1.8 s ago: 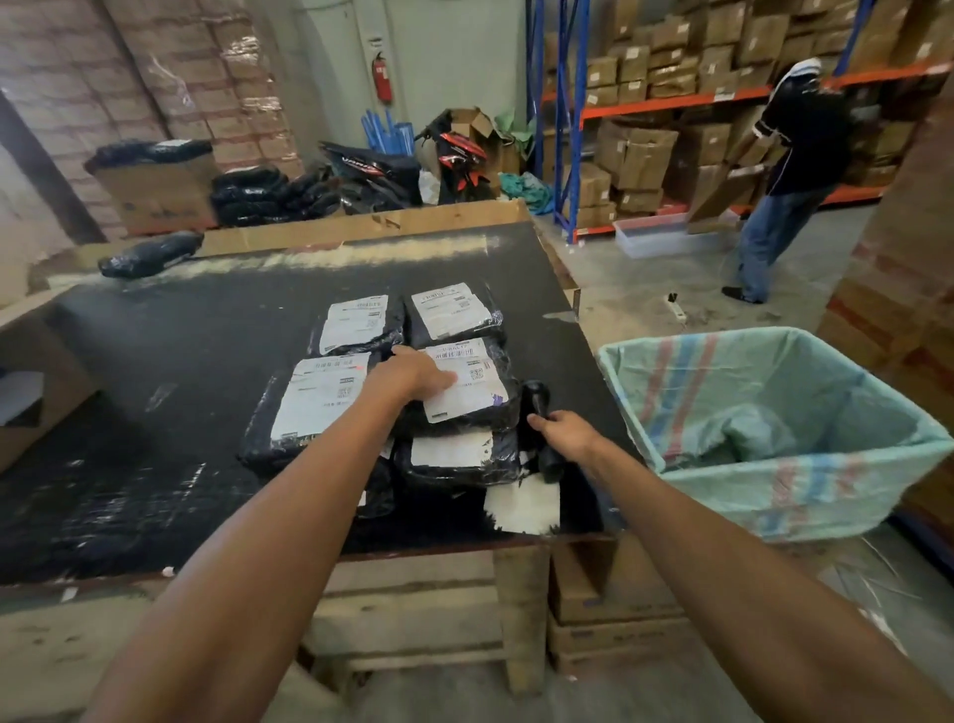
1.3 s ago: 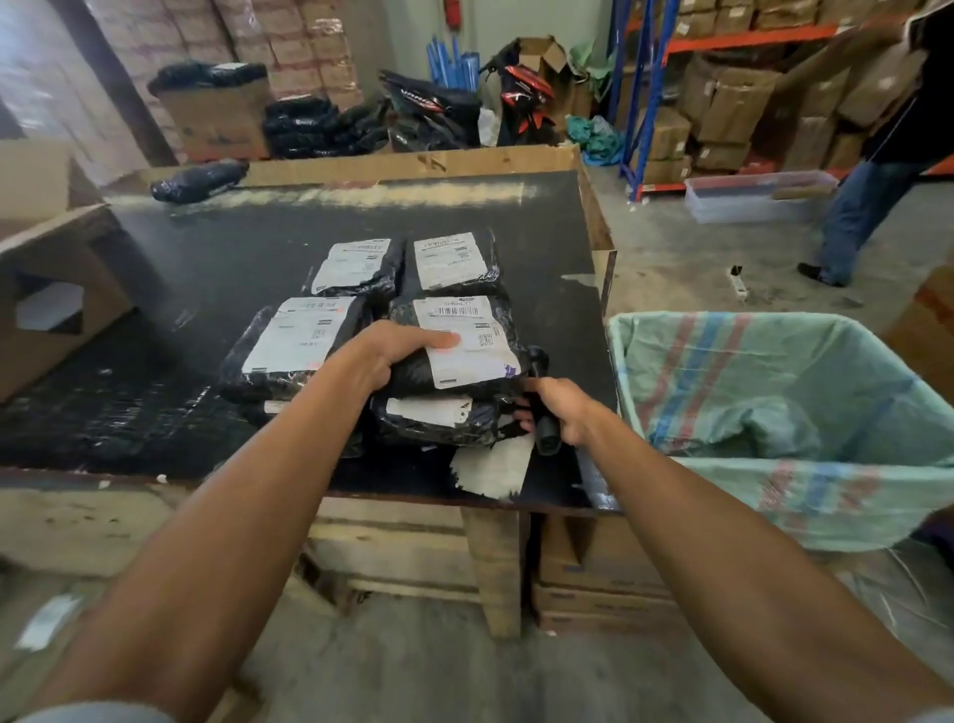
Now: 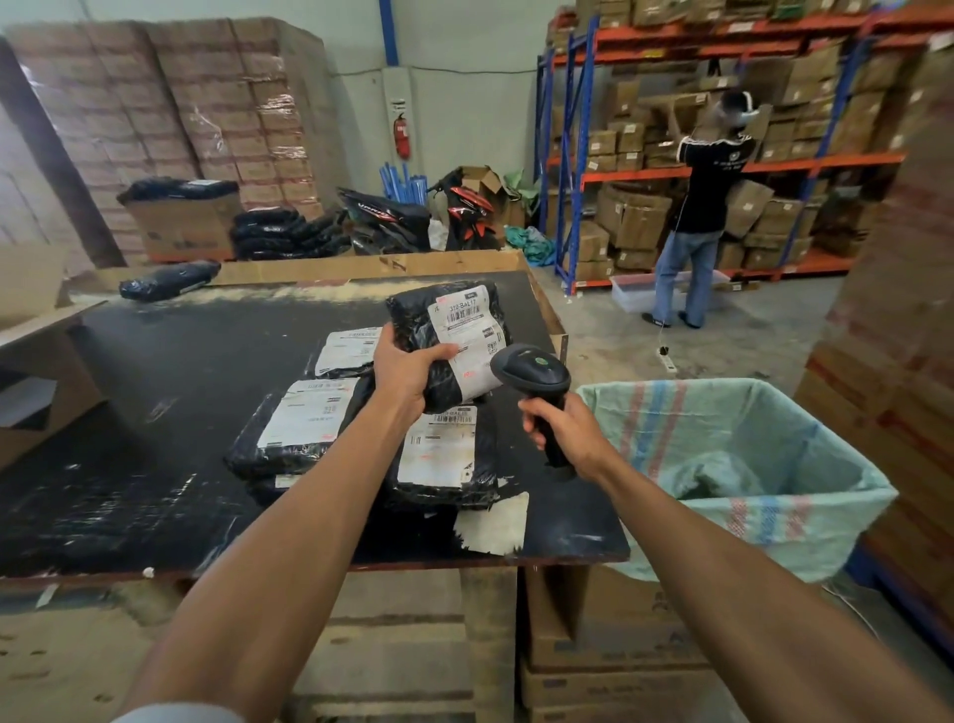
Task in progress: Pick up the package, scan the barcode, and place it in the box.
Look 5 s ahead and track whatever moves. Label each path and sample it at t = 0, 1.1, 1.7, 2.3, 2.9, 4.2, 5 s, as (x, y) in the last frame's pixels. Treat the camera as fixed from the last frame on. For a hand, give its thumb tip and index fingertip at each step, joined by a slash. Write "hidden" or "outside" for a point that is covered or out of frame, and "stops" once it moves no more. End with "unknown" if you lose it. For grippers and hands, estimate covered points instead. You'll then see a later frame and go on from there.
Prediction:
black handheld barcode scanner: (538, 395) (529, 481) (529, 481) (529, 481) (529, 481) (562, 472) (569, 404)
black plastic package with white label: (452, 343) (570, 421) (668, 464) (614, 532) (646, 520) hidden hidden
black plastic package with white label: (444, 452) (444, 452) (444, 452) (444, 452) (444, 452) (479, 451) (506, 375)
left hand: (461, 352)/(423, 326) (567, 399)/(533, 373) (602, 395)/(582, 378) (585, 402)/(574, 379) (593, 408)/(578, 386) (488, 441)/(455, 431) (514, 392)/(475, 375)
right hand: (519, 404)/(524, 418) (637, 420)/(584, 436) (672, 450)/(668, 461) (622, 520)/(628, 533) (623, 452)/(622, 463) (543, 457)/(548, 459) (557, 417)/(561, 423)

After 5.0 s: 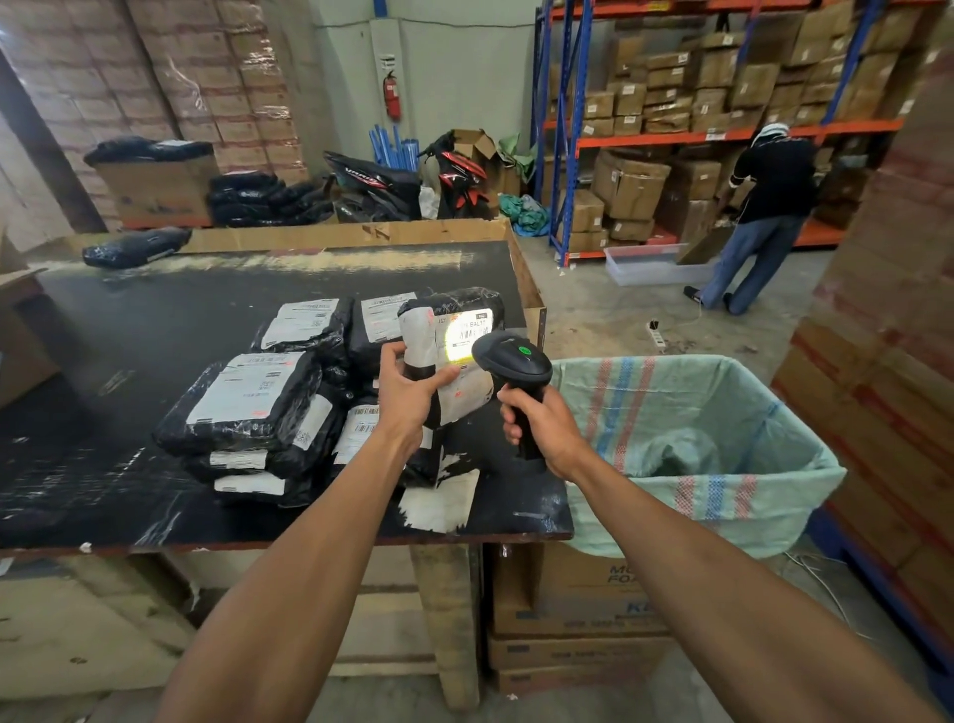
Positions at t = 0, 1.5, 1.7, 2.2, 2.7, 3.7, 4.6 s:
black handheld barcode scanner: (517, 382) (512, 373) (514, 373) (503, 372) (502, 369) (491, 459) (480, 436)
black plastic package with white label: (452, 350) (452, 335) (447, 334) (434, 333) (431, 334) (456, 359) (660, 468)
left hand: (458, 368)/(420, 350) (453, 363)/(423, 340) (450, 362)/(419, 343) (440, 361)/(406, 344) (437, 361)/(404, 342) (434, 346)/(422, 347) (566, 367)/(560, 355)
right hand: (497, 395)/(501, 402) (491, 392)/(499, 401) (491, 392)/(498, 402) (482, 391)/(487, 401) (479, 385)/(483, 394) (481, 424)/(475, 444) (658, 444)/(666, 460)

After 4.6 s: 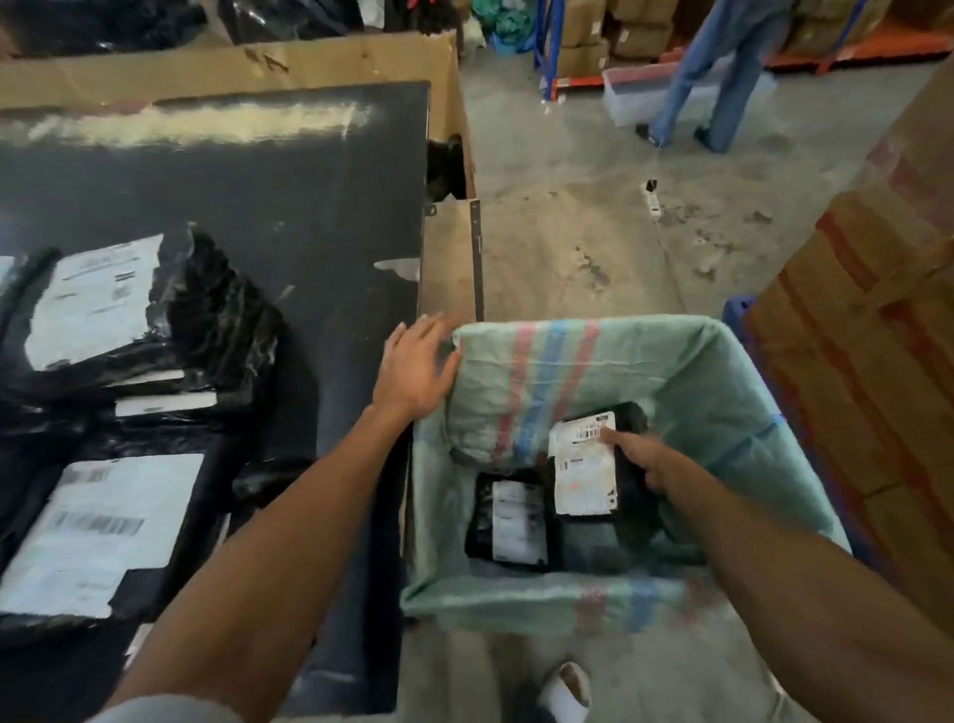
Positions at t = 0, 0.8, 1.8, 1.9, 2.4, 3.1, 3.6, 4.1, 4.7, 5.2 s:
black handheld barcode scanner: (271, 482) (271, 482) (271, 482) (271, 482) (319, 523) (275, 487) (185, 528) (184, 524) (140, 531) (144, 520)
black plastic package with white label: (596, 464) (600, 519) hidden hidden hidden hidden hidden hidden hidden hidden
black plastic package with white label: (112, 534) (112, 534) (112, 534) (112, 534) (182, 533) (101, 532) (46, 456) (19, 448) outside outside
left hand: (457, 348)/(453, 323) (455, 346)/(455, 326) (193, 444)/(209, 417) (137, 480)/(135, 451) (160, 520)/(129, 507) (140, 575)/(134, 498) (152, 512)/(101, 436) (145, 496)/(92, 431) (120, 485)/(55, 419) (133, 479)/(64, 419)
right hand: (596, 435)/(608, 449) (598, 488)/(623, 490) (308, 485)/(331, 476) (248, 509)/(304, 513) (269, 503)/(290, 516) (220, 526)/(231, 507) (126, 590)/(151, 592) (112, 596)/(164, 591) (68, 597)/(90, 627) (61, 595)/(92, 603)

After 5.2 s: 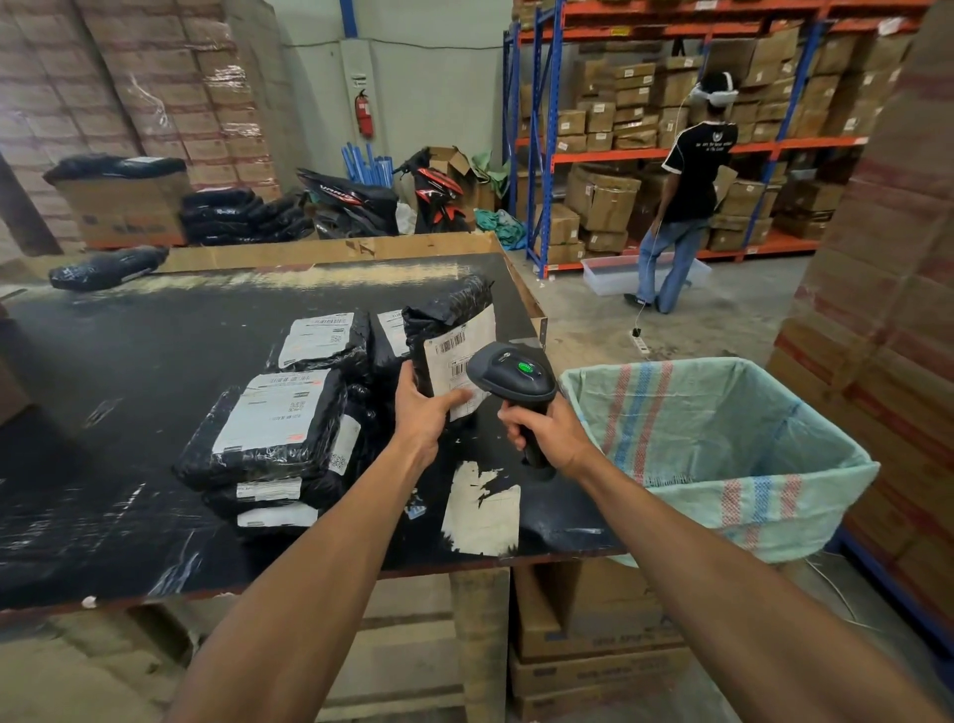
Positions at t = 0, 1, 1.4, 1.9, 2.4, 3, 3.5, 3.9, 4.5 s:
black handheld barcode scanner: (517, 389) (507, 459) (486, 434) (486, 434) (486, 434) (486, 434) (486, 434) (486, 434) (480, 463)
black plastic package with white label: (453, 343) (493, 342) (596, 380) (666, 471) (615, 512) (617, 530) stops
left hand: (470, 397)/(439, 363) (479, 348)/(460, 337) (583, 369)/(565, 370) (586, 376)/(581, 366) (568, 374)/(576, 365) (568, 373)/(575, 365) (578, 382)/(574, 366) (543, 384)/(550, 374) (329, 371)/(361, 358)
right hand: (498, 410)/(502, 422) (494, 440)/(489, 449) (638, 370)/(593, 388) (653, 456)/(670, 468) (614, 497)/(614, 510) (637, 524)/(653, 534) (621, 419)/(618, 427) (577, 401)/(576, 412) (463, 448)/(469, 460)

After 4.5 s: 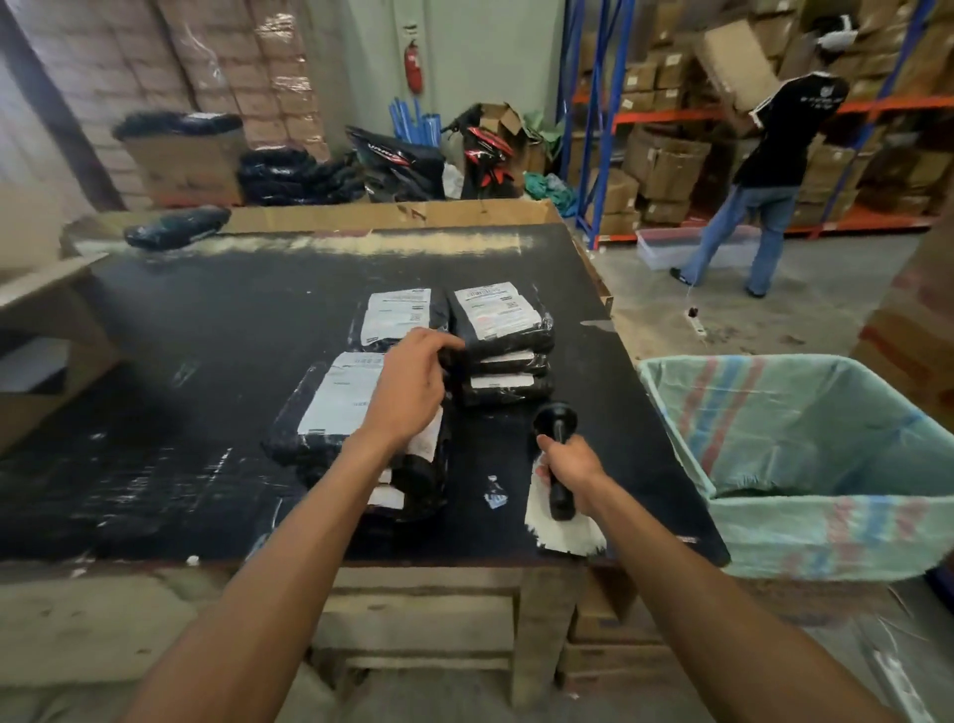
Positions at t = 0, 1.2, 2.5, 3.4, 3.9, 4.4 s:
black handheld barcode scanner: (558, 455) (548, 419) (583, 494) (562, 429) stops
black plastic package with white label: (340, 402) (442, 366) (570, 399) (768, 467) (749, 508) (761, 510)
left hand: (422, 357)/(453, 345) (442, 364)/(422, 342) (544, 365)/(525, 358) (654, 367)/(646, 355) stops
right hand: (542, 439)/(548, 451) (521, 433)/(526, 440) (588, 451)/(574, 444) (764, 446)/(769, 462) (743, 491)/(755, 508) (717, 466)/(728, 476)

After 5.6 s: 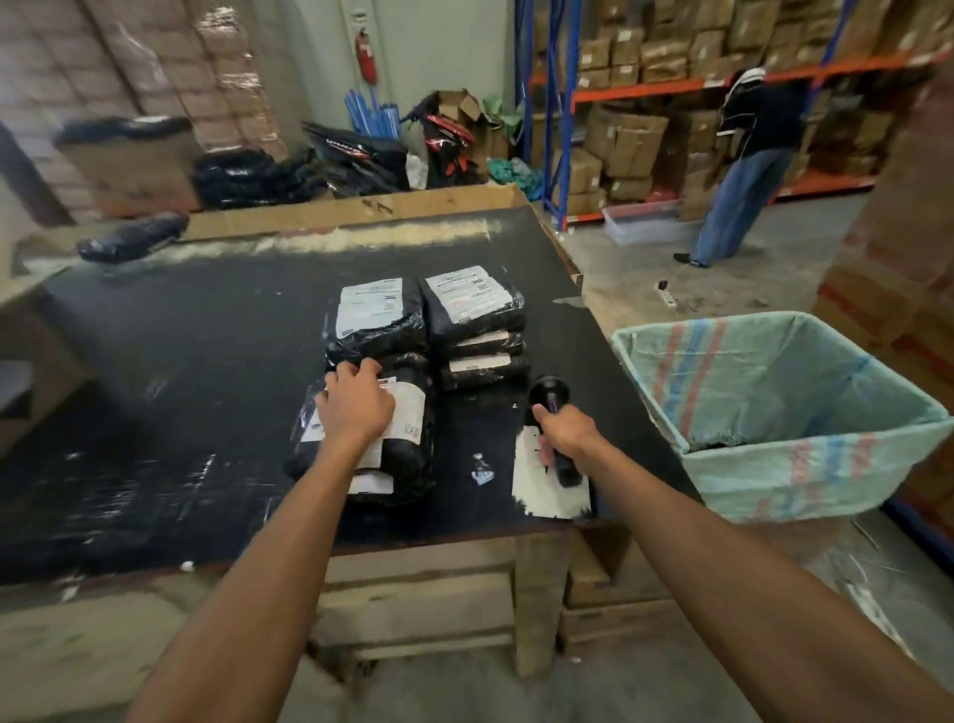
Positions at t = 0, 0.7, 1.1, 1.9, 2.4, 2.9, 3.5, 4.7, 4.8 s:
black handheld barcode scanner: (556, 426) (531, 441) (510, 404) (552, 397) (553, 443) (530, 449) stops
black plastic package with white label: (365, 417) (374, 435) (384, 374) (433, 327) (498, 355) (675, 336) (708, 412) (690, 451) (690, 451)
left hand: (373, 388)/(375, 368) (366, 423)/(357, 425) (396, 370)/(360, 343) (436, 327)/(400, 314) (474, 338)/(459, 337) (648, 320)/(629, 323) (647, 340)/(628, 320) (637, 347)/(628, 336) (637, 345)/(633, 340)
right hand: (537, 407)/(546, 430) (509, 438)/(509, 443) (488, 412)/(496, 422) (532, 408)/(543, 395) (539, 409)/(533, 428) (692, 330)/(660, 342) (690, 420)/(693, 428) (663, 375)/(657, 381) (659, 366)/(653, 369)

